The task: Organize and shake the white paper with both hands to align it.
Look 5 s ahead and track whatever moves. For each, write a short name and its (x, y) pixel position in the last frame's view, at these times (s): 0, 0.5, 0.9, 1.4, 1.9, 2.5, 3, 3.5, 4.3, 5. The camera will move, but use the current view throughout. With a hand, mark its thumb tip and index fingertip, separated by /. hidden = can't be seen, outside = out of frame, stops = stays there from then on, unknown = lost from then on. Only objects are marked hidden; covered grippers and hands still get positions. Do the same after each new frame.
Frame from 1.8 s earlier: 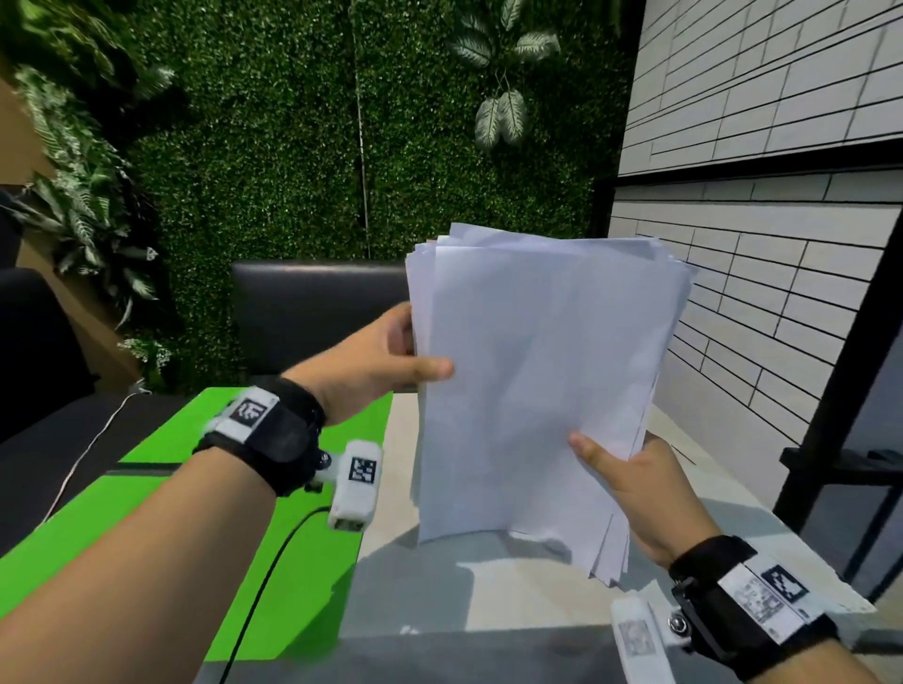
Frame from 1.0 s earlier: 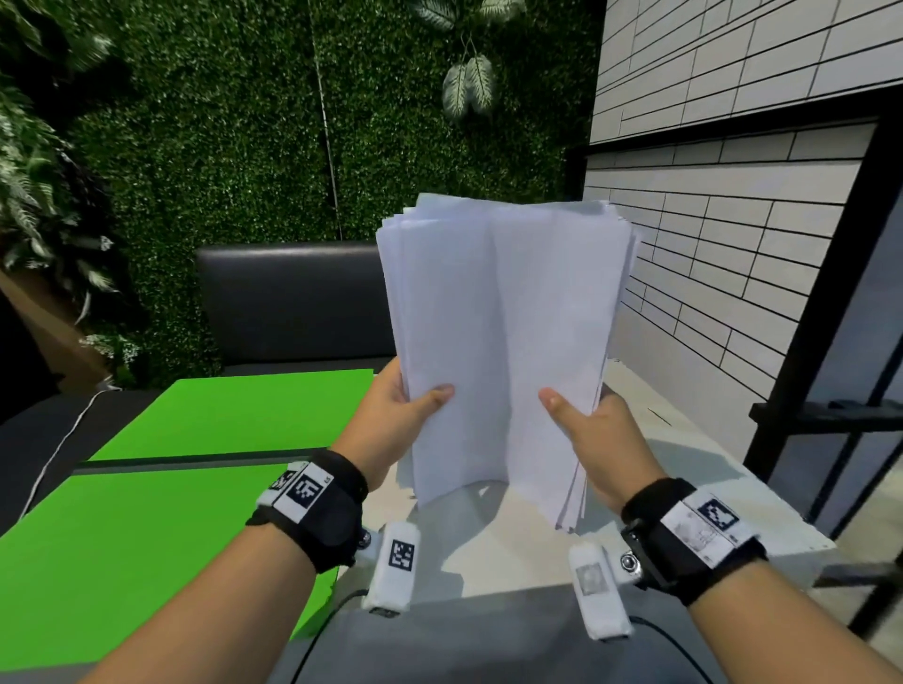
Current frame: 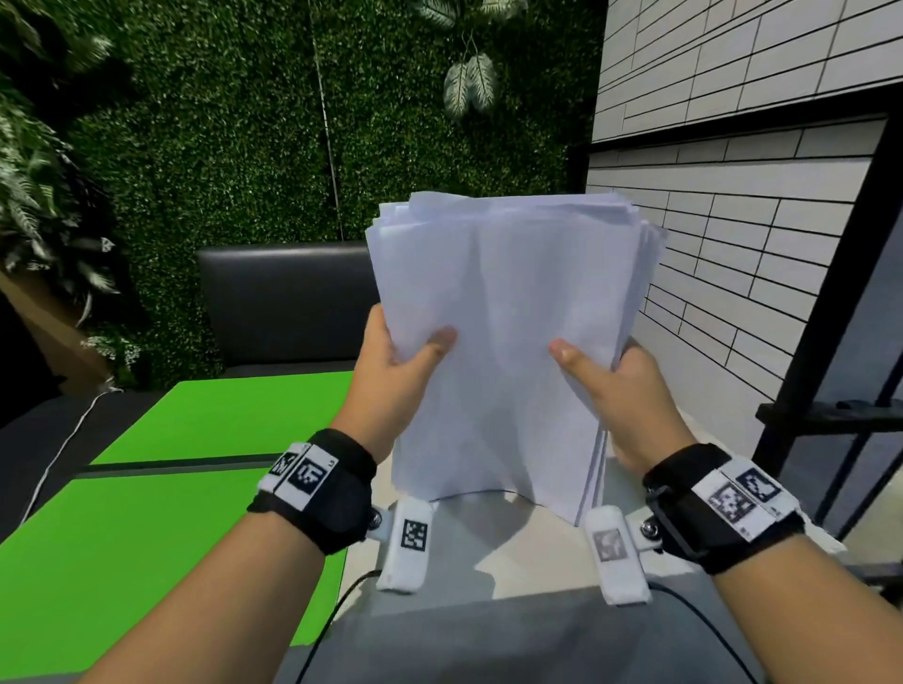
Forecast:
stack of white paper: (508, 353) (502, 355) (510, 355) (513, 357) (511, 355) (520, 347) (523, 314) (508, 344) (506, 333) (482, 371)
left hand: (446, 336)/(420, 308) (453, 364)/(430, 344) (443, 195)/(385, 198) (454, 187)/(444, 203) (399, 186)/(405, 202) (451, 317)/(442, 292) (445, 343)/(425, 329) (438, 358)/(427, 328) (429, 369)/(416, 340) (424, 393)/(416, 360)
right hand: (555, 342)/(563, 339) (541, 379)/(553, 365) (558, 357)/(566, 346) (562, 365)/(565, 352) (568, 364)/(565, 355) (551, 362)/(556, 372) (550, 373)/(559, 372) (555, 378)/(553, 374) (562, 379)/(562, 371) (555, 395)/(551, 385)

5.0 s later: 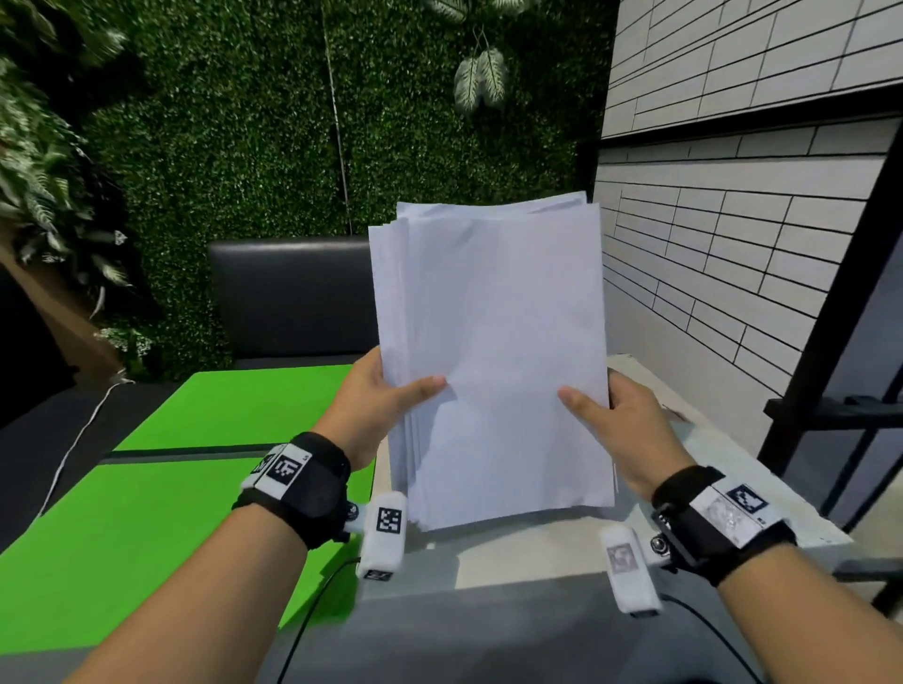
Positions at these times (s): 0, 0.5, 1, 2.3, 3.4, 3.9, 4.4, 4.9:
stack of white paper: (497, 364) (489, 301) (508, 379) (516, 389) (503, 410) (498, 406) (504, 400) (508, 405)
left hand: (440, 384)/(432, 352) (468, 374)/(467, 361) (361, 389)/(369, 357) (371, 386)/(368, 375) (372, 407)/(372, 380) (372, 404)/(375, 376) (370, 399)/(371, 370) (377, 406)/(382, 381)
right hand: (568, 387)/(564, 378) (579, 388)/(567, 371) (604, 422)/(599, 415) (635, 412)/(629, 400) (612, 423)/(602, 410) (600, 414)/(599, 399) (617, 411)/(614, 389) (622, 432)/(614, 400)

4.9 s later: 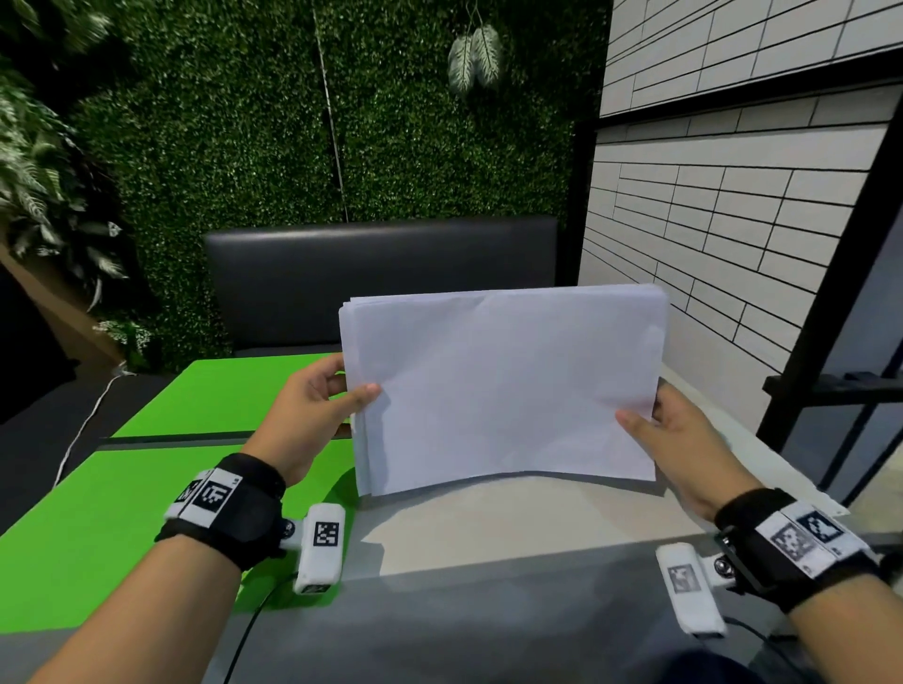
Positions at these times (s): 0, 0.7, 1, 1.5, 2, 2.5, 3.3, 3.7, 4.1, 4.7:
stack of white paper: (505, 385) (548, 340) (532, 330) (507, 318) (516, 324) (524, 311) (526, 338) (518, 330) (499, 327) (491, 321)
left hand: (374, 389)/(379, 364) (434, 402)/(433, 375) (433, 377)/(434, 347) (432, 374)/(438, 337) (438, 370)/(442, 351) (436, 355)/(434, 330) (446, 362)/(435, 339) (442, 374)/(431, 336) (440, 374)/(426, 339) (439, 361)/(423, 327)
right hand: (620, 410)/(612, 378) (588, 368)/(589, 332) (585, 373)/(586, 330) (561, 367)/(565, 345) (574, 365)/(575, 350) (587, 357)/(588, 342) (590, 370)/(601, 353) (583, 375)/(591, 351) (554, 383)/(561, 367) (562, 381)/(560, 364)

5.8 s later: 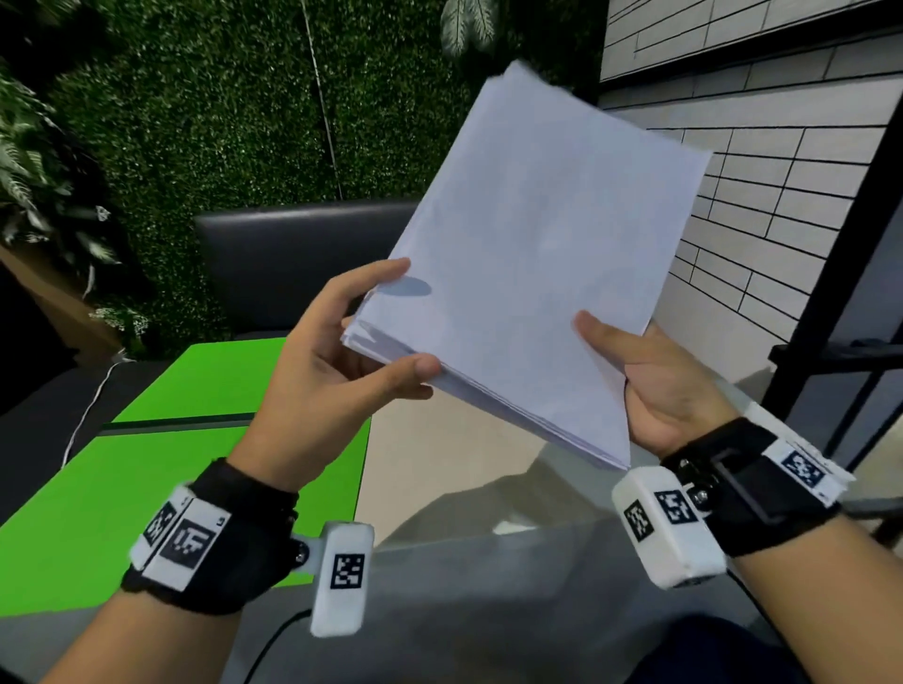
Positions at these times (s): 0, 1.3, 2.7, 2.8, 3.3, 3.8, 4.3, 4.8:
stack of white paper: (531, 265) (511, 302) (503, 318) (503, 315) (495, 259) (501, 330) (503, 361) (500, 341)
left hand: (436, 367)/(404, 271) (434, 321)/(420, 299) (453, 356)/(455, 340) (448, 345)/(452, 334) (426, 303)/(430, 295) (370, 353)/(366, 318) (388, 377)/(368, 339) (373, 342)/(352, 312)
right hand: (579, 317)/(567, 288) (572, 348)/(572, 332) (565, 352)/(564, 335) (576, 337)/(573, 323) (584, 342)/(579, 320) (604, 357)/(604, 335) (604, 382)/(601, 355) (618, 332)/(622, 315)

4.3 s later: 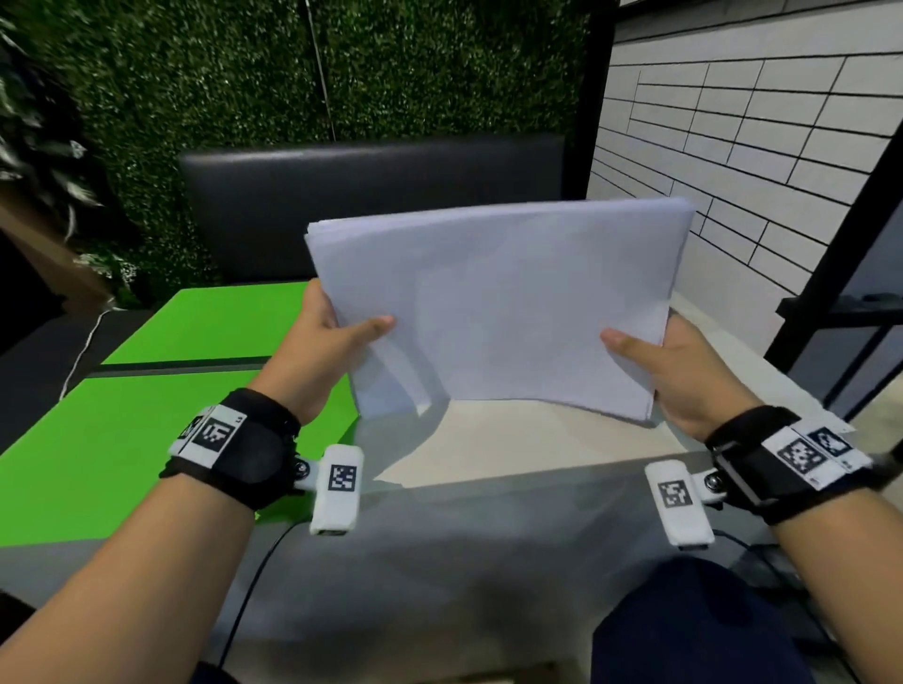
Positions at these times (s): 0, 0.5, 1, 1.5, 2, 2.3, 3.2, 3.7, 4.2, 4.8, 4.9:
stack of white paper: (505, 306) (503, 284) (499, 308) (502, 310) (502, 308) (496, 307) (508, 307) (500, 308) (497, 308) (503, 315) (501, 317)
left hand: (385, 320)/(364, 281) (369, 283)/(346, 250) (382, 278)/(357, 251) (362, 215)/(352, 217) (435, 188)/(404, 162) (640, 262)/(595, 176) (428, 221)/(364, 173) (524, 237)/(450, 170) (667, 252)/(599, 183) (503, 250)/(447, 248) (462, 253)/(406, 249)
right hand: (609, 329)/(607, 302) (629, 275)/(633, 258) (626, 278)/(624, 274) (630, 206)/(625, 237) (600, 292)/(606, 275) (603, 288)/(607, 266) (617, 279)/(617, 256) (609, 281)/(612, 262) (602, 281)/(602, 271) (607, 288)/(606, 270) (607, 288)/(605, 269)

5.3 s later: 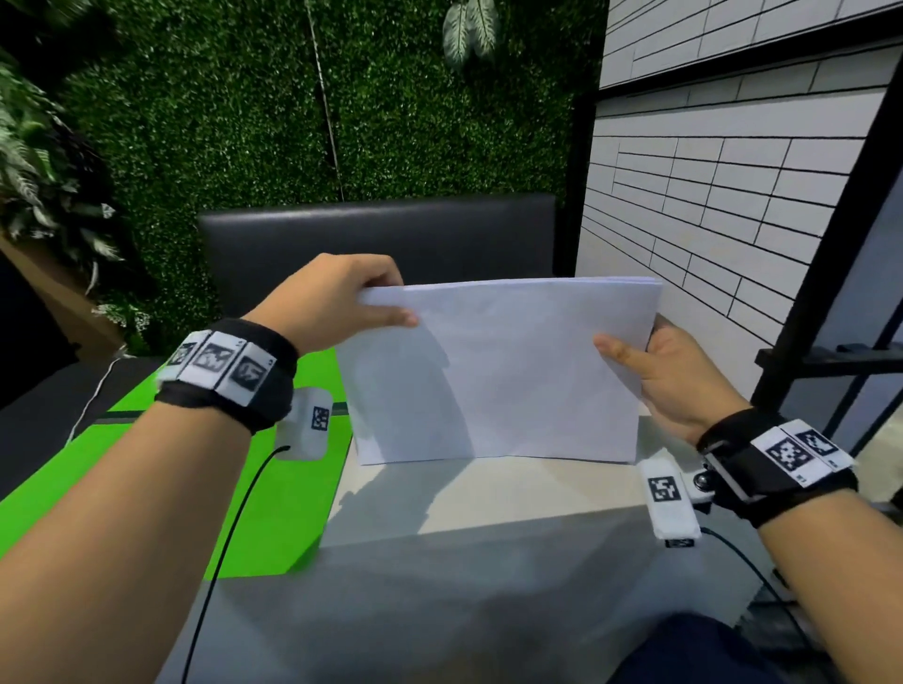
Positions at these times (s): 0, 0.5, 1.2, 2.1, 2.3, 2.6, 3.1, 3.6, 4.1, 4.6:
stack of white paper: (494, 369) (492, 370) (493, 371) (469, 295) (492, 281) (487, 300) (477, 307) (476, 307) (477, 307) (484, 314)
left hand: (418, 321)/(389, 307) (403, 358)/(407, 345) (404, 359)/(412, 346) (378, 330)/(387, 311) (391, 344)/(405, 327) (393, 317)/(392, 301) (413, 326)/(404, 303) (426, 363)/(416, 326) (423, 392)/(416, 336) (406, 435)/(423, 399)
right hand: (602, 337)/(600, 314) (584, 304)/(626, 258) (509, 330)/(517, 280) (613, 336)/(584, 341) (552, 327)/(549, 305) (553, 324)/(546, 302) (540, 319)/(543, 318) (533, 364)/(545, 345) (512, 360)/(523, 351) (528, 395)/(526, 380)

